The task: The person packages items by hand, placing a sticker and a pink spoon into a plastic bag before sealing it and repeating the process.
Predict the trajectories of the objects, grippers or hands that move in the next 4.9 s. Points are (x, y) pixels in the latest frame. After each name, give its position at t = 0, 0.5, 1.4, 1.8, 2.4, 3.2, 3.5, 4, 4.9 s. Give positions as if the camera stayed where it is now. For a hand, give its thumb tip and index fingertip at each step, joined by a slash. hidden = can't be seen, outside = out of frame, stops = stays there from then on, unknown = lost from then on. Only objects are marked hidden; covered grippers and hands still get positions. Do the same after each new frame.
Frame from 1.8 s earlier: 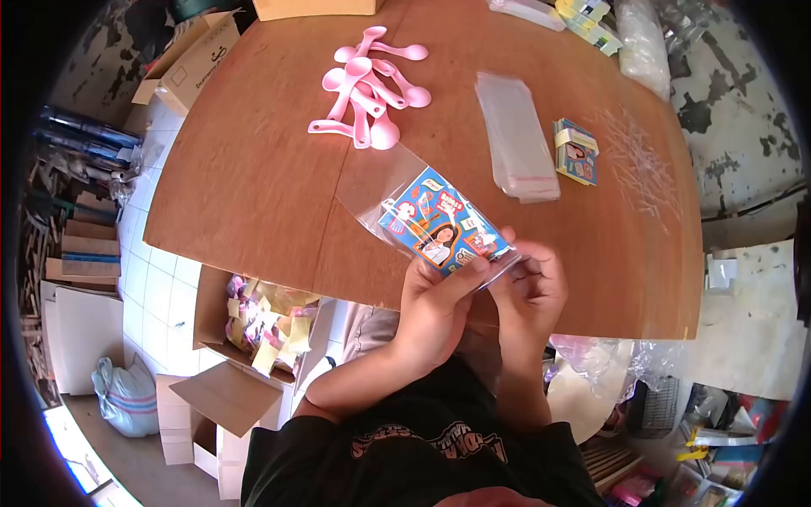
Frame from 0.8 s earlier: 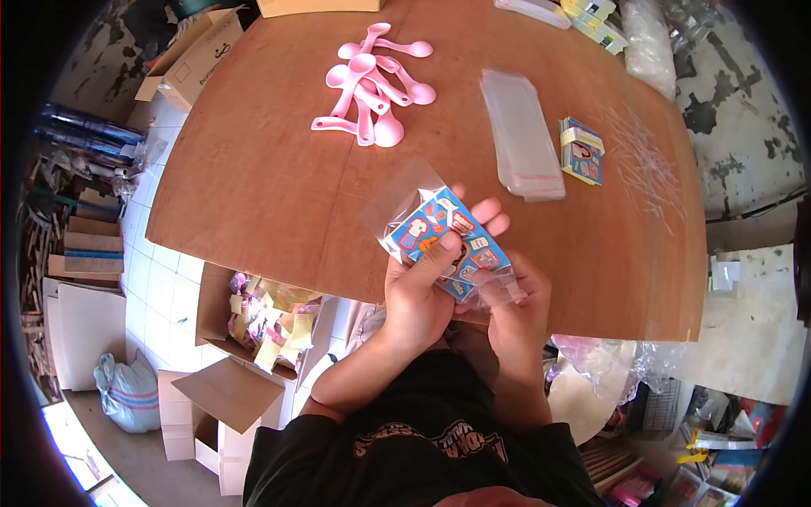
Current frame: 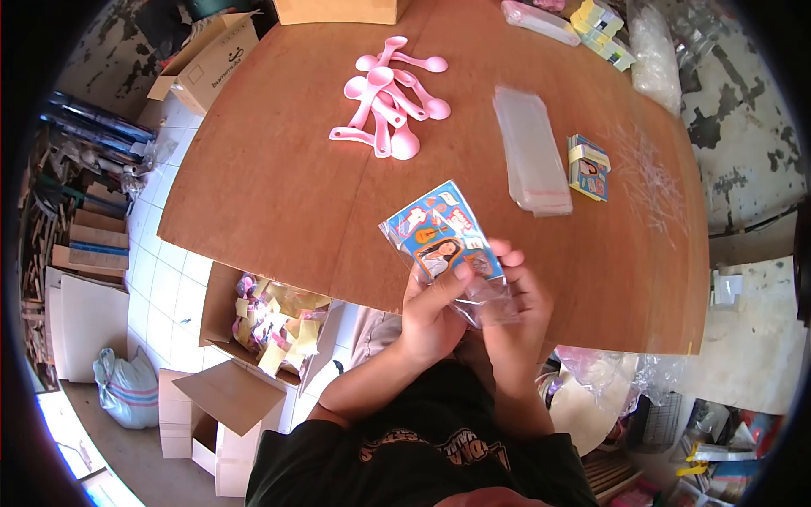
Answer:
clear plastic bag: (451, 253) (356, 265) (365, 238) (391, 206) (431, 238) (576, 89) (544, 194) (518, 283) (451, 254)
blue sticker card with yellow back: (441, 237) (317, 229) (324, 205) (364, 184) (391, 211) (555, 108) (537, 235) (493, 339) (458, 322)
pink plastic spoon: (421, 62) (421, 62) (464, 72) (555, 239) (475, 274) (572, 81) (541, 190) (520, 292) (450, 295)
left hand: (465, 267)/(479, 229) (326, 233)/(329, 193) (305, 190)/(333, 177) (322, 157)/(378, 146) (354, 178)/(411, 175) (408, 219)/(385, 157) (510, 201)/(476, 117) (519, 235)/(528, 206) (411, 247)/(396, 185)
right hand: (474, 282)/(483, 264) (470, 218)/(467, 198) (467, 65)/(455, 54) (570, 239)/(581, 225) (500, 279)/(487, 269) (614, 60)/(598, 47) (584, 136)/(567, 131) (564, 216)/(569, 195) (651, 140)/(653, 142)

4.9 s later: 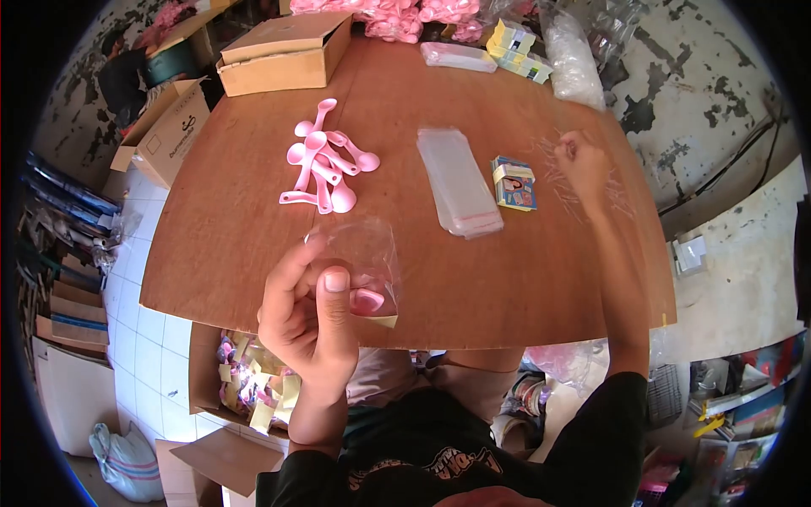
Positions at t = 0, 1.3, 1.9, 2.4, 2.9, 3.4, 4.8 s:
clear plastic bag: (362, 273) (439, 223) (431, 252) (420, 268) (417, 283) (412, 285) hidden
blue sticker card with yellow back: (378, 321) (432, 245) (425, 285) (422, 290) (417, 301) (412, 301) hidden
pink plastic spoon: (366, 302) (440, 222) (429, 249) (421, 249) (418, 256) (414, 259) hidden
left hand: (333, 272)/(317, 231) (438, 261)/(416, 198) (408, 247)/(406, 228) (386, 239)/(388, 230) (377, 248)/(394, 237) (376, 251)/(392, 242) (323, 390)/(311, 365)
right hand: (564, 141)/(567, 143) (458, 201)/(450, 195) (445, 235)/(435, 232) (452, 237)/(441, 224) (455, 246)/(441, 245) (452, 255)/(441, 250) (475, 207)/(476, 201)

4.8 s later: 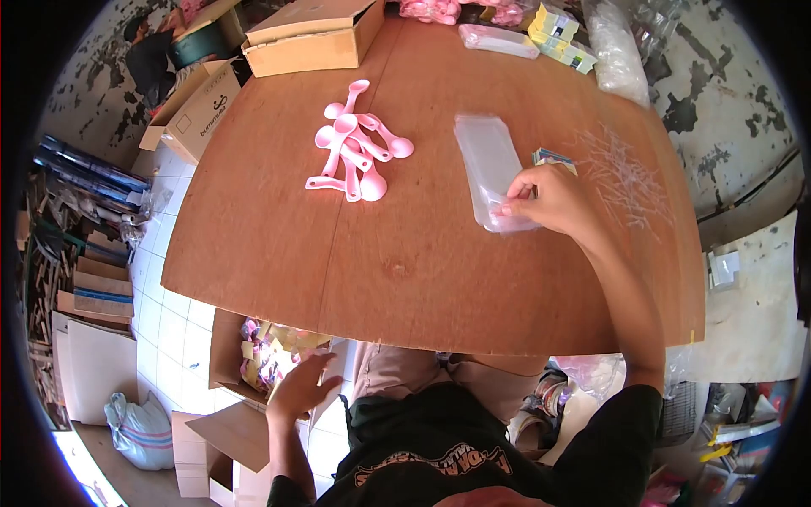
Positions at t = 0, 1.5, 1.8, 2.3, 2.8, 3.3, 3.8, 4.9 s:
clear plastic bag: (494, 174) (494, 180) (439, 247) (378, 252) (377, 250) (385, 248) (390, 252) (410, 259)
blue sticker card with yellow back: (555, 161) (555, 161) (555, 161) (555, 161) (547, 183) (507, 259) (464, 269) (435, 279)
left hand: (341, 381)/(332, 354) (508, 250)/(491, 199) (481, 278)/(502, 268) (408, 263)/(418, 246) (409, 257)/(409, 237) (406, 248)/(399, 222) (407, 249)/(403, 221) (459, 294)/(470, 271)
right hand: (514, 204)/(515, 198) (544, 205)/(544, 201) (502, 299)/(495, 293) (567, 206)/(565, 191) (581, 206)/(582, 192) (546, 284)/(550, 269) (490, 304)/(498, 290) (475, 306)/(484, 292)

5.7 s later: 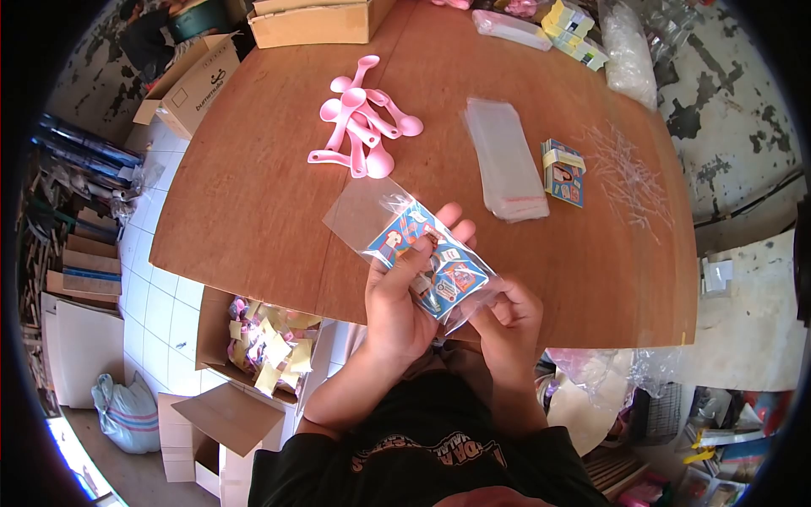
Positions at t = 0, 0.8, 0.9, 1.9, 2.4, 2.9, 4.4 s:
clear plastic bag: (412, 253) (439, 256) (443, 258) (352, 274) (325, 238) (354, 235) (385, 248)
blue sticker card with yellow back: (427, 260) (430, 245) (434, 247) (314, 260) (299, 230) (313, 226) (351, 237)
pink plastic spoon: (362, 70) (362, 70) (362, 70) (362, 70) (376, 39) (480, 241) (456, 258)
left hand: (420, 240)/(426, 207) (464, 278)/(476, 239) (455, 272)/(472, 227) (271, 235)/(301, 205) (252, 209)/(286, 182) (263, 204)/(291, 178) (306, 215)/(333, 185)
right hand: (471, 301)/(475, 284) (468, 297)/(473, 279) (470, 300)/(474, 284) (395, 87)/(384, 78) (374, 46)/(368, 36) (508, 260)/(494, 239) (505, 266)/(500, 213)

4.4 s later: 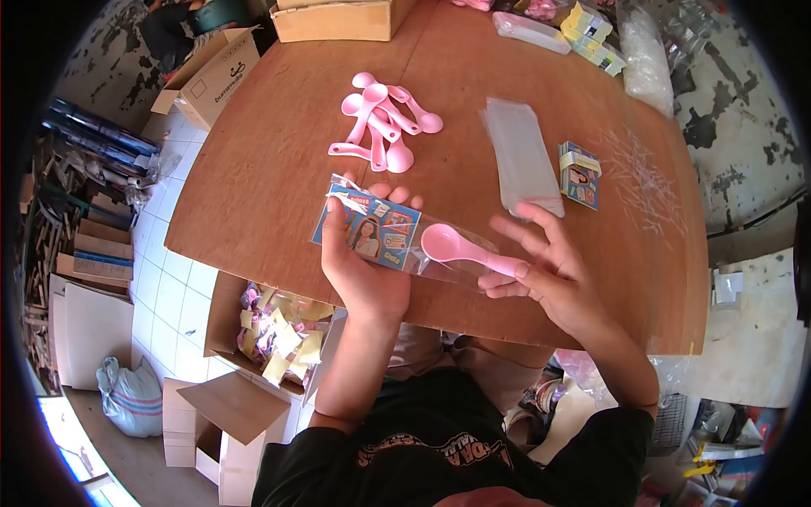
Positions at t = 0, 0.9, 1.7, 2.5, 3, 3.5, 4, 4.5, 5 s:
clear plastic bag: (403, 238) (567, 203) (479, 263) (524, 290) (470, 239) (475, 233) (536, 222) (515, 230) (483, 237)
blue sticker card with yellow back: (370, 227) (522, 220) (463, 316) (466, 301) (468, 290) (471, 280) (528, 256) (501, 250) (473, 278)
pink plastic spoon: (471, 252) (578, 193) (488, 268) (483, 267) (480, 267) (482, 251) (555, 227) (547, 221) (505, 236)
left hand: (327, 203)/(354, 175) (415, 201)/(447, 192) (484, 200)/(497, 188) (505, 273)/(517, 263) (457, 225)/(457, 191) (457, 214)/(455, 192) (533, 220)/(509, 163) (517, 252)/(509, 191) (462, 215)/(465, 207)
right hand: (519, 262)/(517, 210) (646, 170)/(642, 146) (526, 174)/(522, 141) (558, 239)/(570, 241) (645, 128)/(646, 129) (649, 135)/(646, 124) (578, 214)/(582, 193) (570, 195)/(561, 190) (511, 227)/(501, 218)

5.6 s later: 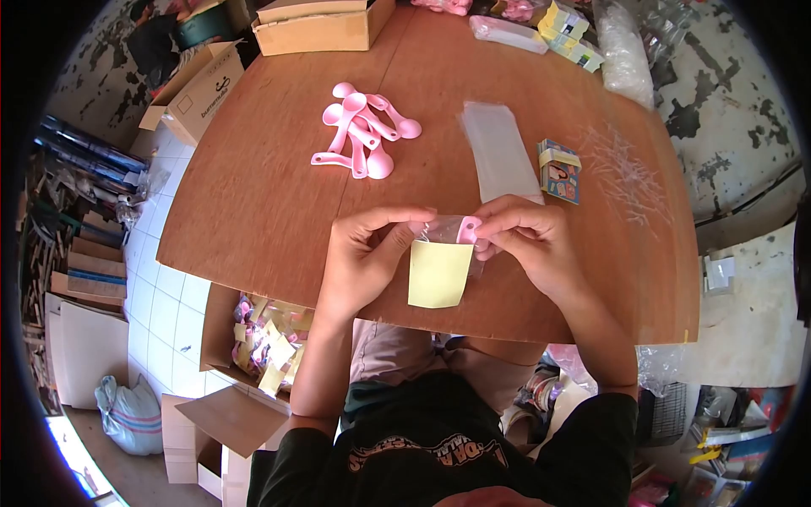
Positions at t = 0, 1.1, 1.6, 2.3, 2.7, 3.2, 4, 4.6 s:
clear plastic bag: (501, 155) (501, 155) (501, 155) (497, 157) (495, 155) (498, 156) (510, 158) (522, 158)
left hand: (418, 223)/(429, 214) (405, 223)/(423, 215) (414, 221)/(416, 199) (369, 401)/(374, 360) (424, 462)/outside (462, 426)/(513, 493) (479, 221)/(496, 199) (478, 215)/(506, 184)
right hand: (489, 229)/(478, 228) (484, 235)/(476, 232) (464, 256)/(474, 239) (519, 192)/(519, 187) (524, 180)/(525, 181) (523, 182)/(525, 180) (520, 190)/(522, 193) (533, 179)/(532, 186)

